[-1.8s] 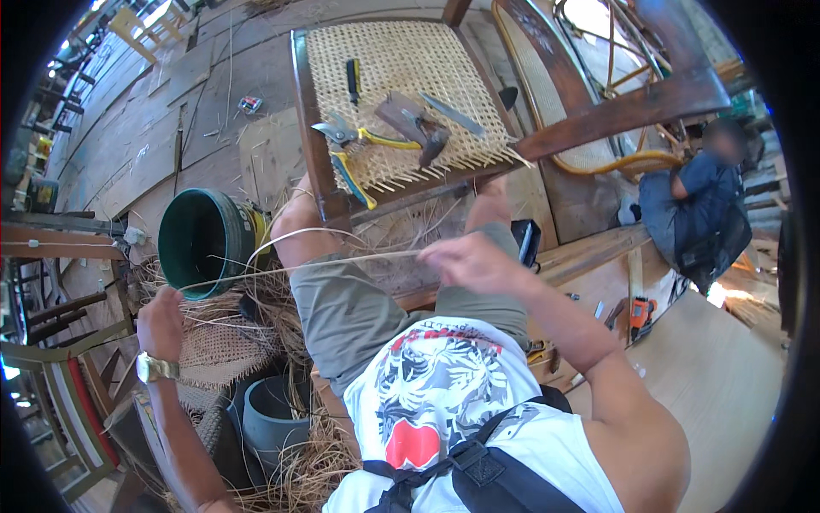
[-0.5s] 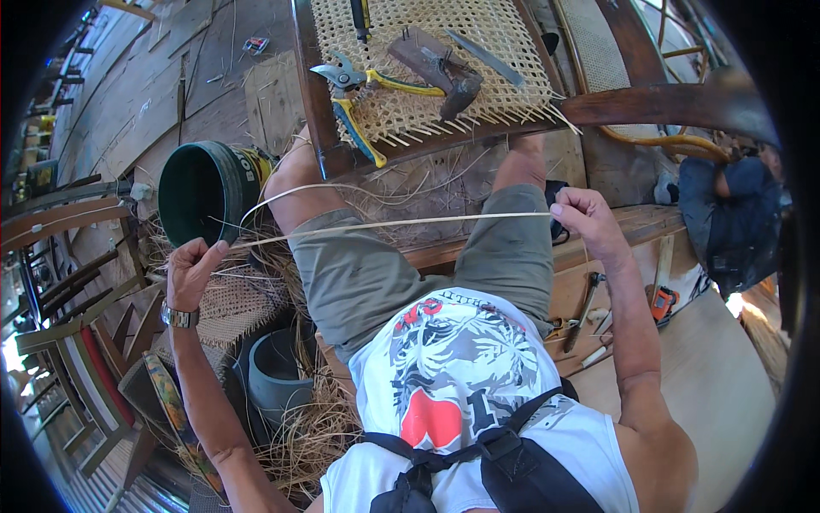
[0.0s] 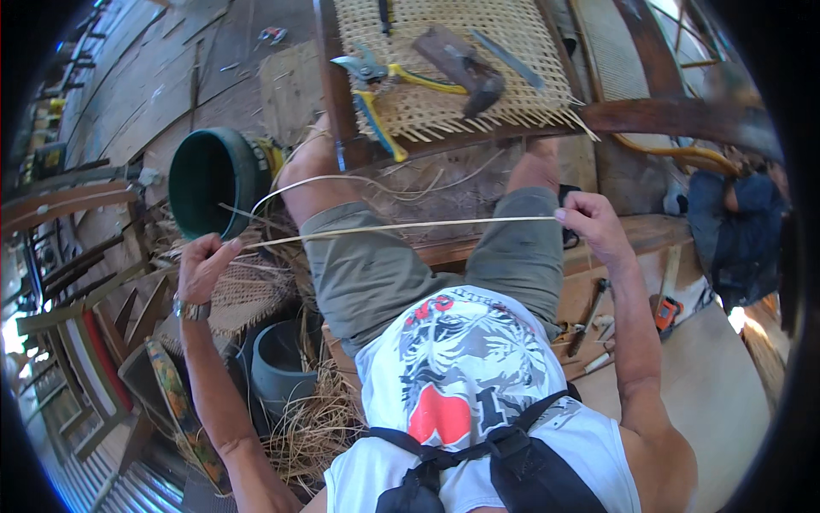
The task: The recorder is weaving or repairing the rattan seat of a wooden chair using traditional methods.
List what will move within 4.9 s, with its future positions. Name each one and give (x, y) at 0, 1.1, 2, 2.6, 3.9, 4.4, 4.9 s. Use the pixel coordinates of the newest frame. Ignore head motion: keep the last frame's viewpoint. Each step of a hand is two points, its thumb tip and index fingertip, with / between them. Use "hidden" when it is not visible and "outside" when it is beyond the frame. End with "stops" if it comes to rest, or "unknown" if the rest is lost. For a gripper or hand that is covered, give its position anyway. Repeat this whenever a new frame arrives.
long thin rattan strand: (400, 226) (414, 221) (414, 227) (419, 226) (429, 227) (479, 215) (448, 228)
left hand: (236, 241)/(219, 262) (221, 244)/(205, 263) (171, 271)/(160, 290) (160, 276)/(152, 298) (154, 296)/(143, 316) (442, 232)/(437, 232) (314, 266)/(302, 279)
right hand: (560, 215)/(576, 225) (573, 215)/(587, 225) (587, 212)/(594, 217) (600, 213)/(603, 214) (623, 205)/(625, 210) (523, 210)/(525, 184) (561, 204)/(568, 208)

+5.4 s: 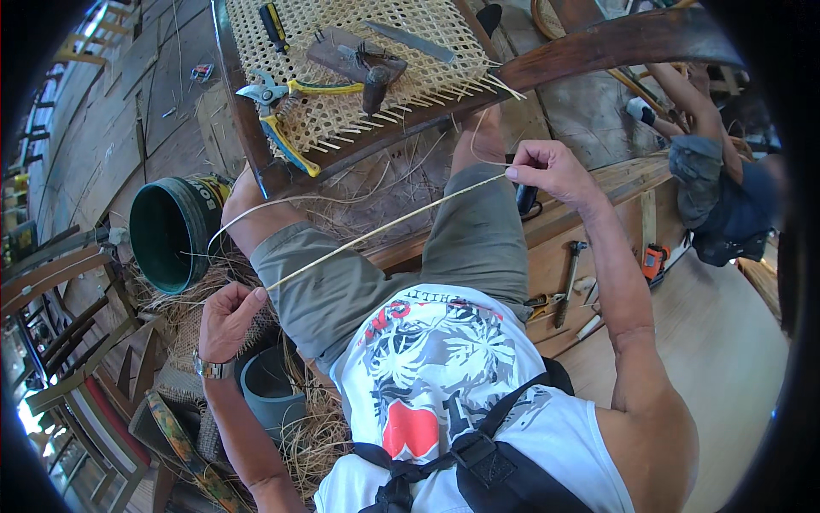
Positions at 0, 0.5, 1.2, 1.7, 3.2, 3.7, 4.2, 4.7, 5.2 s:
long thin rattan strand: (384, 227) (383, 212) (351, 243) (355, 242) (503, 247) (430, 208) (385, 163) (525, 150) (406, 241)
left hand: (261, 290)/(256, 307) (232, 304)/(234, 306) (243, 301)/(242, 308) (246, 302)/(246, 311) (484, 260)/(492, 215) (251, 270)/(249, 271) (152, 269)/(149, 271) (499, 226)/(497, 196) (160, 323)/(163, 341)
right hand: (510, 174)/(522, 177) (587, 122)/(594, 117) (471, 204)/(472, 205) (483, 197)/(484, 197) (528, 247)/(526, 243) (567, 185)/(572, 189) (602, 164)/(603, 168) (525, 158)/(525, 158) (595, 168)/(597, 172)

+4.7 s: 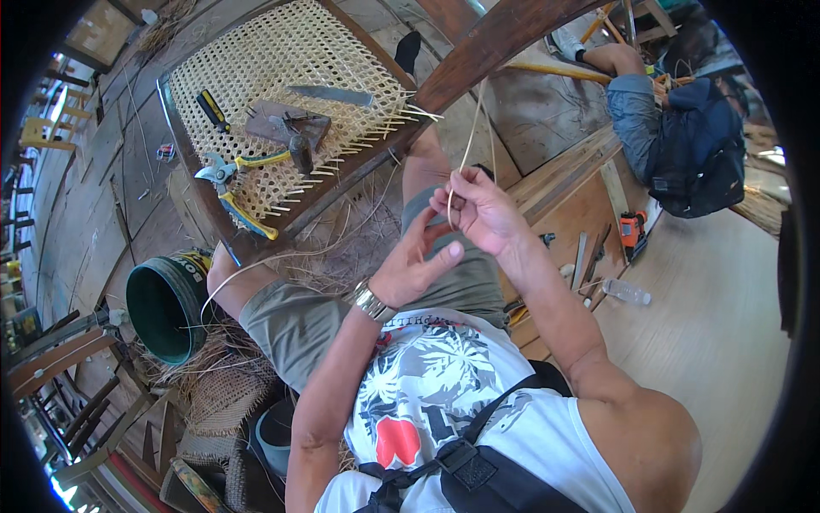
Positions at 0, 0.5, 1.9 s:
long thin rattan strand: (463, 164) (372, 277) (367, 244)
left hand: (447, 243)/(442, 215) (169, 386)/(175, 402) (342, 265)/(339, 262)
right hand: (463, 172)/(465, 171) (549, 158)/(552, 161) (394, 246)/(383, 224)

